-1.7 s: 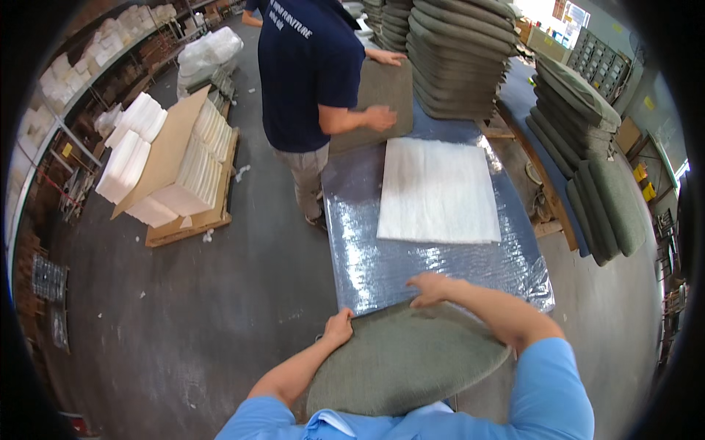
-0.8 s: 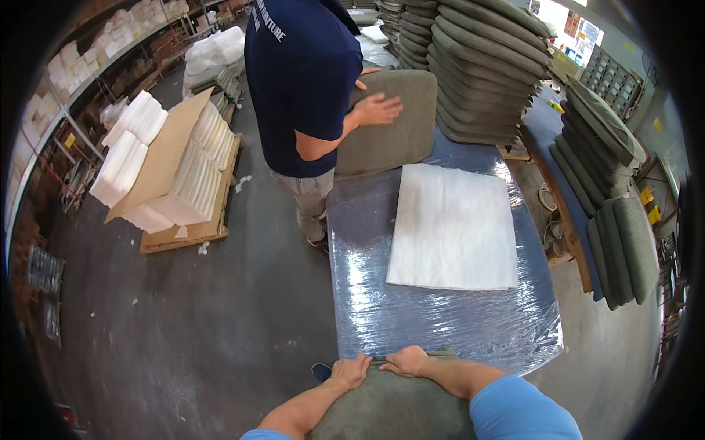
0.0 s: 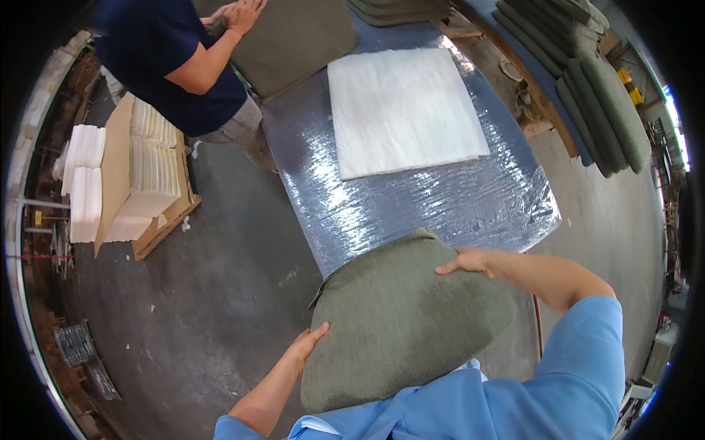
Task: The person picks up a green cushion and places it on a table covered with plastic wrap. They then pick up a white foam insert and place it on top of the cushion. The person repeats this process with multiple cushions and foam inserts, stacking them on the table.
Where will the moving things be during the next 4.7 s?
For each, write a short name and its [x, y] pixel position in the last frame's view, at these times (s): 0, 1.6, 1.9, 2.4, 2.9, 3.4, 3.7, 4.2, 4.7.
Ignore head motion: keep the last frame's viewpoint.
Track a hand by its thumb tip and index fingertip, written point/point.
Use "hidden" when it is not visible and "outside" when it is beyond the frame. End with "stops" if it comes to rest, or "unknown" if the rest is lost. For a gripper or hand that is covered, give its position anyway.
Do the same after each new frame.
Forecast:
olive green fabric cushion: [399, 319] [447, 239] [479, 249] [479, 238] [475, 256] [444, 278] [424, 278] [427, 273] [431, 273]
left hand: [329, 324]/[321, 332] [386, 329]/[381, 278] [484, 338]/[452, 242] [475, 362]/[470, 306] [464, 393]/[481, 372] [405, 416]/[421, 399] [460, 231]/[454, 170] [476, 153]/[481, 148] [467, 88]/[469, 129]
right hand: [433, 272]/[445, 264] [549, 99]/[495, 121] [535, 124]/[481, 145] [515, 177]/[492, 142] [519, 167]/[497, 141] [497, 109]/[474, 123] [497, 98]/[488, 139] [484, 93]/[479, 130] [501, 131]/[480, 150]

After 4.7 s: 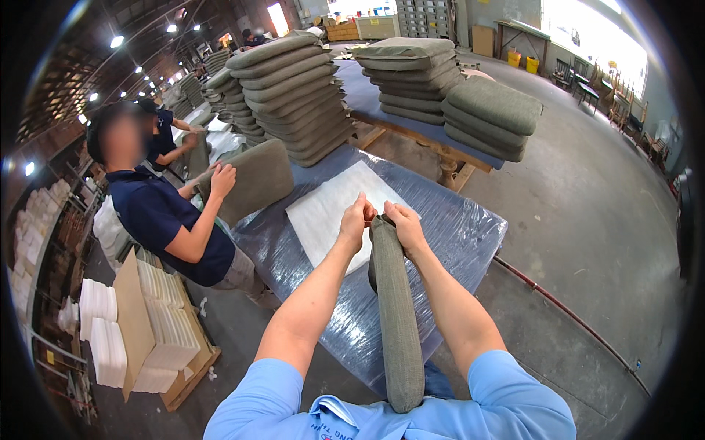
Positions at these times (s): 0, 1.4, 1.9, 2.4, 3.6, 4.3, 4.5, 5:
left hand: [359, 189]/[373, 212] [357, 178]/[374, 200] [381, 216]/[380, 222] [407, 224]/[394, 226] [355, 187]/[365, 201] [399, 215]/[384, 220] [405, 223]/[386, 226] [389, 223]/[387, 208]
right hand: [385, 201]/[382, 219] [378, 211]/[378, 226] [377, 190]/[384, 215] [379, 181]/[395, 198] [375, 213]/[373, 225] [383, 185]/[388, 203] [375, 188]/[383, 193] [391, 182]/[392, 194]

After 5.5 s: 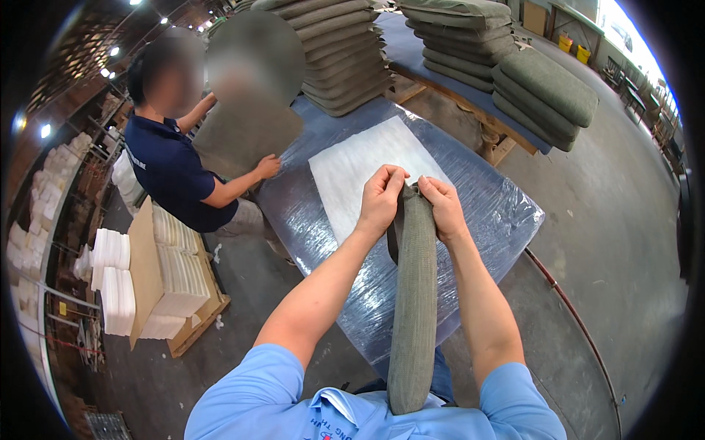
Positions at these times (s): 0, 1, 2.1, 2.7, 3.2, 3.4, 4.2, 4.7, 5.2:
olive green fabric cushion: [414, 297] [385, 302] [387, 348] [394, 358] [386, 362] [386, 364] [388, 351] [403, 299] [383, 307]
left hand: [400, 169]/[408, 179] [375, 204]/[359, 172] [342, 326]/[339, 327] [351, 313]/[349, 310] [349, 308]/[346, 312] [350, 306]/[346, 311] [327, 340]/[336, 347] [377, 295]/[384, 284] [375, 363]/[365, 302]
right hand: [421, 177]/[415, 192] [433, 224]/[435, 230] [486, 272]/[467, 295] [380, 298]/[376, 276] [366, 309]/[374, 304] [365, 309]/[373, 303] [455, 269]/[435, 292] [456, 220]/[423, 248] [433, 190]/[434, 188]

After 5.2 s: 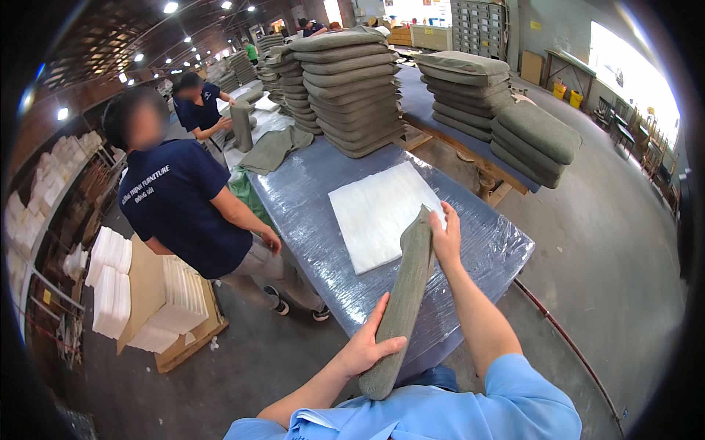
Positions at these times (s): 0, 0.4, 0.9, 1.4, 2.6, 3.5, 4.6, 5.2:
olive green fabric cushion: [403, 299] [387, 289] [377, 287] [379, 285] [379, 280] [381, 294] [377, 289] [388, 329]
left hand: [405, 337]/[389, 294] [402, 317]/[377, 280] [349, 201]/[355, 207] [348, 172]/[361, 186] [374, 220]/[368, 202] [391, 210]/[362, 182] [287, 285]/[287, 283] [338, 326]/[334, 317]
right hand: [439, 210]/[438, 211] [399, 192]/[393, 204] [375, 196]/[366, 207] [373, 203]/[365, 213] [376, 184]/[376, 199] [379, 189]/[376, 194] [461, 249]/[452, 257] [480, 268]/[474, 282]

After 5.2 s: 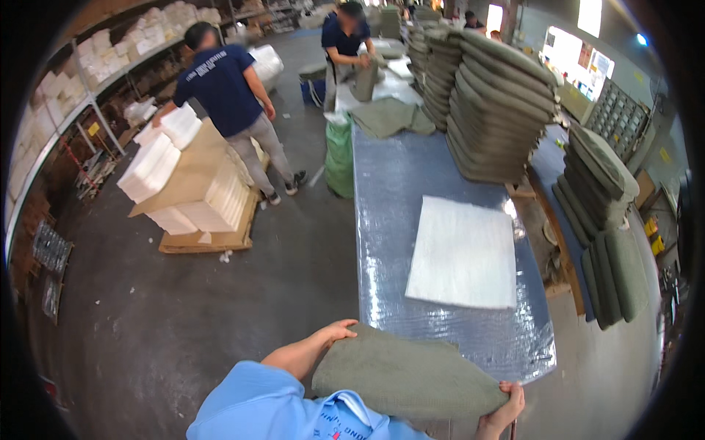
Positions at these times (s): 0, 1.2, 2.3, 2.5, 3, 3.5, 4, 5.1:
olive green fabric cushion: [408, 374] [388, 394] [390, 393] [389, 394] [385, 384] [384, 387] [405, 365] [464, 393]
left hand: [365, 336]/[365, 322] [388, 339]/[385, 337] [388, 348]/[380, 344] [388, 348]/[382, 339] [365, 357]/[347, 368] [354, 347]/[358, 356] [396, 334]/[397, 309] [422, 366]/[406, 356]
right hand: [518, 381]/[505, 389] [401, 348]/[407, 340] [426, 354]/[427, 351] [424, 356]/[426, 346] [447, 371]/[454, 380] [443, 361]/[454, 367] [456, 361]/[447, 365] [512, 407]/[509, 404]

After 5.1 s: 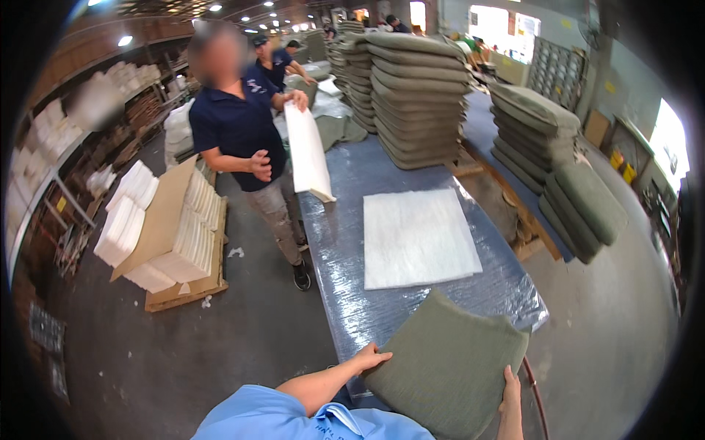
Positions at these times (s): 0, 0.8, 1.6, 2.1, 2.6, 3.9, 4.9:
olive green fabric cushion: [449, 365] [389, 387] [380, 361] [405, 335] [407, 323] [411, 331] [387, 341]
left hand: [396, 351]/[380, 347] [311, 362]/[316, 357] [346, 294]/[341, 278] [420, 309]/[404, 261] [397, 221]/[399, 217] [430, 237]/[421, 251] [333, 273]/[333, 268]
right hand: [505, 364]/[504, 363] [451, 381]/[442, 387] [447, 341]/[438, 351] [455, 249]/[447, 244] [426, 211]/[422, 229] [431, 209]/[432, 235] [458, 365]/[452, 363]

